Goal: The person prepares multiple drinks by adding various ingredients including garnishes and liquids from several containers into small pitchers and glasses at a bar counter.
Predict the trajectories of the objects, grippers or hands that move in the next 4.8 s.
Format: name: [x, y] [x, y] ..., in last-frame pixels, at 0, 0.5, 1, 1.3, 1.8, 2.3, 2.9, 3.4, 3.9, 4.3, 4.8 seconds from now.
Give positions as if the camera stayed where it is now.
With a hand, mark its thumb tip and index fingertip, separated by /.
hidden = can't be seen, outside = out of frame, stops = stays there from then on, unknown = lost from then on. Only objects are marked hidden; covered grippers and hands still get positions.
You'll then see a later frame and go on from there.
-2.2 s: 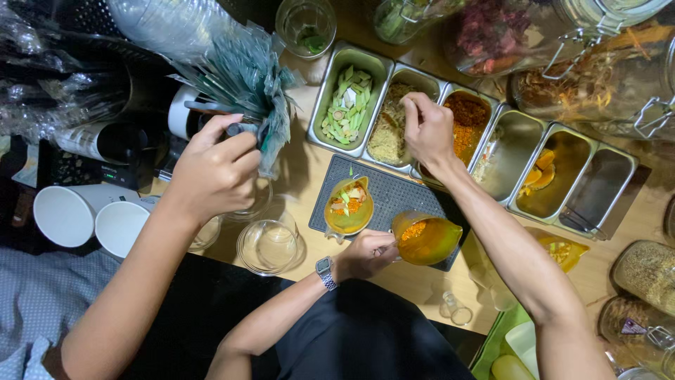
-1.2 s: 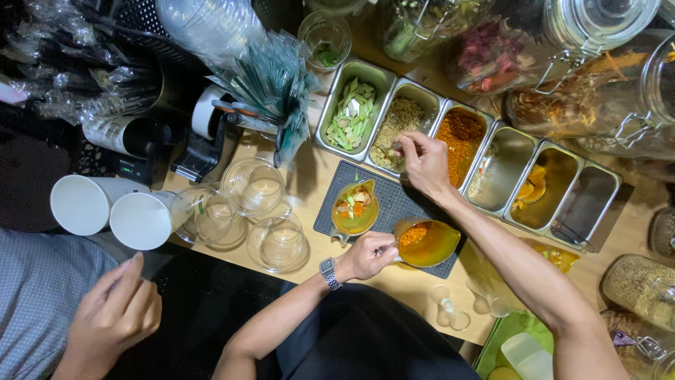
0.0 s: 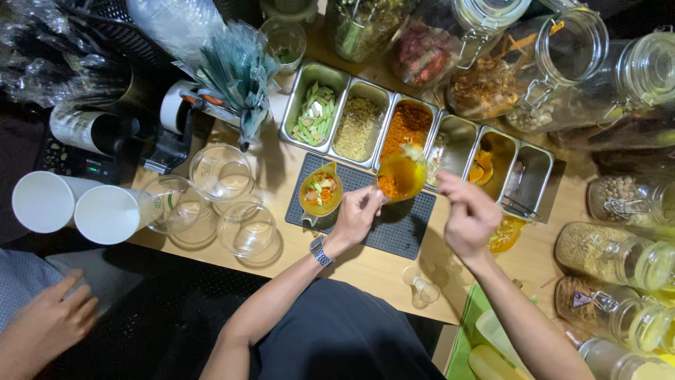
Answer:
amber glass pitcher: [400, 177] [400, 197] [390, 204] [392, 205] [385, 207] [377, 206] [408, 186] [410, 206] [392, 221] [382, 207] [376, 213]
small metal spoon: [418, 156] [417, 136] [388, 138] [373, 139] [352, 140] [365, 144] [436, 161] [423, 200] [408, 114] [399, 140] [403, 141]
left hand: [381, 192]/[379, 207] [376, 208]/[367, 219] [367, 219]/[358, 227] [367, 218]/[358, 226] [360, 220]/[351, 230] [352, 219]/[345, 231] [388, 201]/[387, 215] [385, 218]/[379, 228] [368, 238]/[362, 243] [363, 231]/[364, 234] [351, 234]/[348, 235]
right hand: [454, 193]/[443, 189] [459, 150]/[447, 151] [345, 108]/[340, 113] [343, 109]/[338, 112] [351, 122]/[346, 126] [363, 130]/[356, 137] [499, 164]/[486, 165] [460, 232]/[452, 227] [425, 133]/[422, 125] [408, 164]/[398, 143] [311, 127]/[307, 121]

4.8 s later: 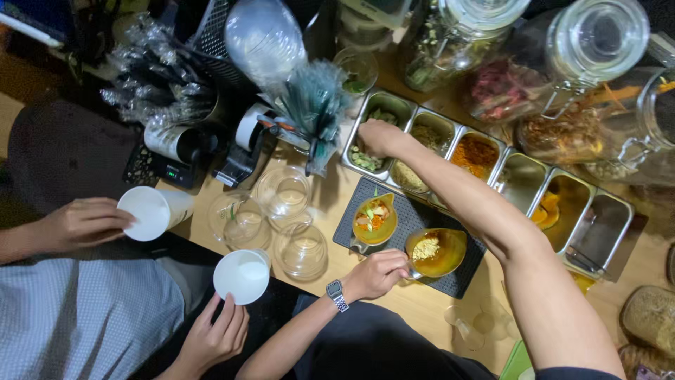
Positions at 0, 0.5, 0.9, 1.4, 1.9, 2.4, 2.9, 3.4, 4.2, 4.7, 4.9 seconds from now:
amber glass pitcher: [435, 252] [439, 248] [454, 240] [462, 237] [451, 226] [446, 230] [446, 231] [457, 242] [448, 236] stops
small metal tongs: [585, 260] [585, 260] [585, 260] [585, 260] [600, 244] [615, 228] [601, 227] [516, 246] [590, 233] [597, 241] [624, 238]
pinch of sliced green stalks: hidden [386, 124] [446, 248] [449, 239] [449, 239] [449, 239] [449, 239] [449, 239] hidden hidden hidden
left hand: [406, 271]/[401, 270] [417, 274]/[410, 272] [434, 267]/[434, 266] [434, 259]/[436, 259] [414, 249]/[419, 244] [411, 252]/[413, 248] [411, 253]/[413, 248] [424, 267]/[424, 269] [416, 260]/[418, 259] [420, 261]/[423, 260] [421, 260]/[425, 260]
right hand: [372, 152]/[368, 146] [378, 134]/[376, 125] [465, 251]/[463, 222] outside [659, 257]/[655, 256] [650, 254]/[648, 256] [634, 247]/[630, 252] [562, 260]/[552, 245] [614, 251]/[619, 249] [623, 254]/[625, 252] [653, 256]/[651, 249]

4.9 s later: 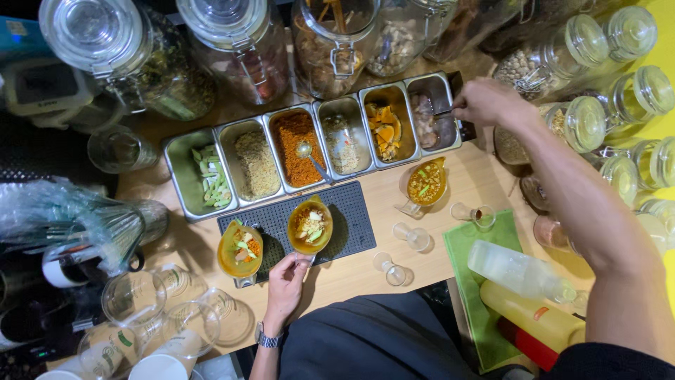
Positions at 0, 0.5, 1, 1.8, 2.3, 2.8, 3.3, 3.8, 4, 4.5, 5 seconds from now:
amber glass pitcher: [310, 226] [314, 228] [298, 227] [296, 219] [297, 222] [303, 222] [306, 219] [295, 206] stops
small metal tongs: [443, 112] [316, 225] [434, 122] [429, 122] [421, 115] [403, 136] [315, 195] [420, 123] [418, 140] [418, 140] hidden
left hand: [306, 263]/[311, 258] [304, 269]/[308, 264] [294, 265]/[298, 260] [298, 256]/[301, 250] [296, 258]/[300, 253] [293, 264]/[299, 260] [287, 275]/[288, 260] [256, 300]/[260, 294] [211, 336]/[221, 339] [196, 373]/outside outside
right hand: [454, 119]/[453, 113] [327, 230]/[323, 217] [448, 134]/[456, 125] [445, 122]/[450, 126] [443, 126]/[445, 127] [422, 141]/[417, 131] [328, 206]/[322, 186] [429, 119]/[438, 108] [413, 107]/[422, 98] outside outside

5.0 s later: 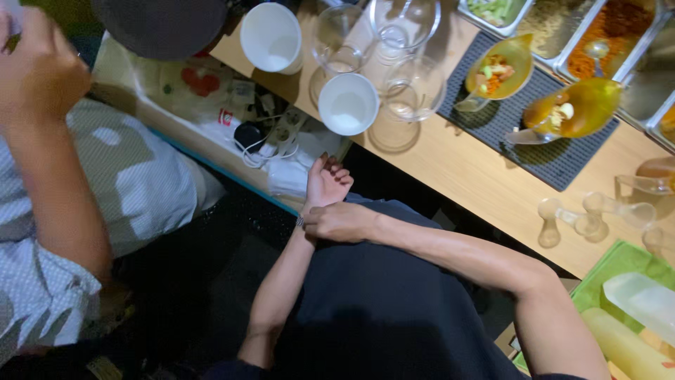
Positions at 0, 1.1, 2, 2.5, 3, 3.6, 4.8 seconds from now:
amber glass pitcher: [570, 111] [570, 111] [570, 111] [533, 110] [554, 78] [564, 81] [562, 89]
left hand: [326, 154]/[329, 164] [190, 37]/[180, 39] [515, 183]/[528, 161] [533, 158]/[528, 153] [549, 136]/[542, 138] [554, 136]/[549, 137] [556, 146]/[549, 146]
right hand: [319, 235]/[315, 233] [325, 162]/[325, 154] [569, 239]/[577, 216] [584, 328]/[595, 323] outside outside outside

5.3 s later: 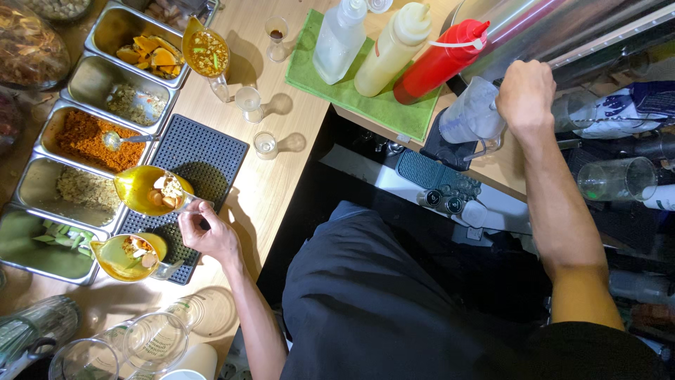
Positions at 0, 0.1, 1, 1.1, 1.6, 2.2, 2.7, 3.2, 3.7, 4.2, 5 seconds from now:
clear plastic measuring jug: [470, 112] [470, 112] [470, 112] [470, 112] [470, 112] [470, 112] [470, 112] [470, 112] [470, 112] [394, 152] [75, 273]
black dispenser tap lever: [500, 83] [501, 84] [501, 83] [501, 83] [504, 80] [508, 77] [514, 74] [511, 48] [511, 48] hidden hidden
left hand: [202, 201]/[205, 207] [202, 202]/[205, 206] [202, 201]/[205, 204] [202, 202]/[205, 204] [199, 201]/[203, 205] [202, 201]/[204, 204] [202, 203]/[205, 205] [206, 201]/[206, 199] [199, 222]/[178, 221] [210, 260]/[195, 275] [185, 294]/[152, 311]
right hand: [509, 90]/[512, 85] [507, 91]/[513, 86] [511, 92]/[514, 87] [510, 93]/[515, 87] [515, 90]/[514, 81] [522, 87]/[515, 76] [519, 88]/[530, 64] [506, 64]/[522, 61] [467, 83]/[449, 88] [409, 92]/[404, 113] [6, 226]/[68, 210]

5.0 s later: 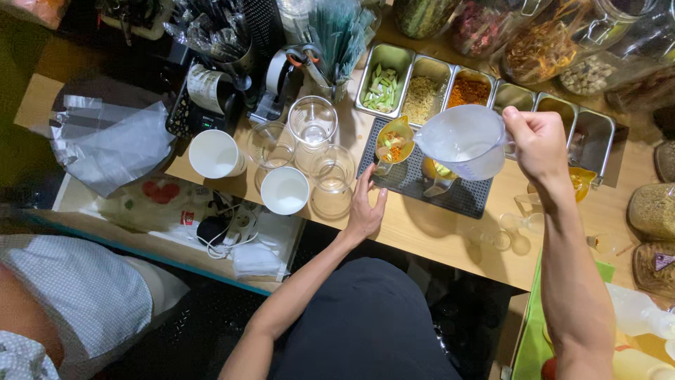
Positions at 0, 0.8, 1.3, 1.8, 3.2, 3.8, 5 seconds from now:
clear plastic measuring jug: [464, 141] [468, 133] [465, 128] [462, 131] [504, 154] [518, 159] outside
left hand: [383, 190]/[370, 164] [384, 187]/[375, 167] [384, 188]/[375, 168] [384, 188]/[374, 168] [384, 191]/[374, 171] [426, 249]/[401, 250] outside
right hand: [510, 109]/[515, 142] [493, 96]/[508, 126] [487, 89]/[500, 118] [489, 89]/[502, 122] [512, 125]/[526, 132] [513, 135]/[532, 156] outside

